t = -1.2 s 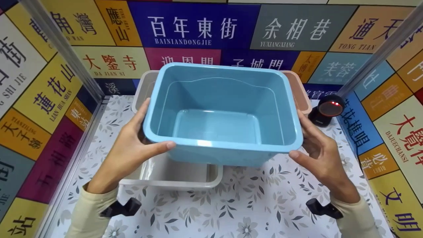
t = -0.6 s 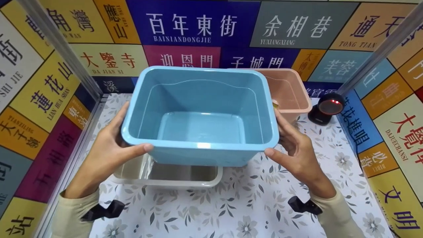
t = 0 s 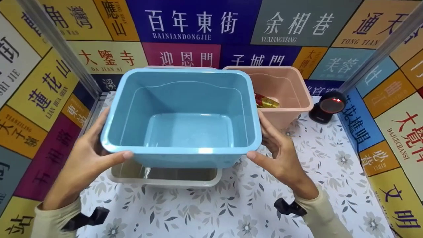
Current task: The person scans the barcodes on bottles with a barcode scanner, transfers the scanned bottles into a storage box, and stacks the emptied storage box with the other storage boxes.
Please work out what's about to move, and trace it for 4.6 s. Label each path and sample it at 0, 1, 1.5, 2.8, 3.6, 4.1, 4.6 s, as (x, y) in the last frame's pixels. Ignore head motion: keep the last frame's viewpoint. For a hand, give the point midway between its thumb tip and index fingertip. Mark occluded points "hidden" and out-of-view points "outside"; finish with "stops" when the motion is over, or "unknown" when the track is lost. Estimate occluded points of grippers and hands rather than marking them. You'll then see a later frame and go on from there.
light blue plastic storage box: (182, 117) (158, 121) (152, 125) (163, 138) (168, 138) (169, 140) (170, 142)
left hand: (126, 126) (102, 133) (99, 138) (115, 148) (122, 148) (124, 151) (126, 153)
right hand: (258, 129) (235, 131) (228, 139) (228, 149) (230, 150) (230, 152) (229, 154)

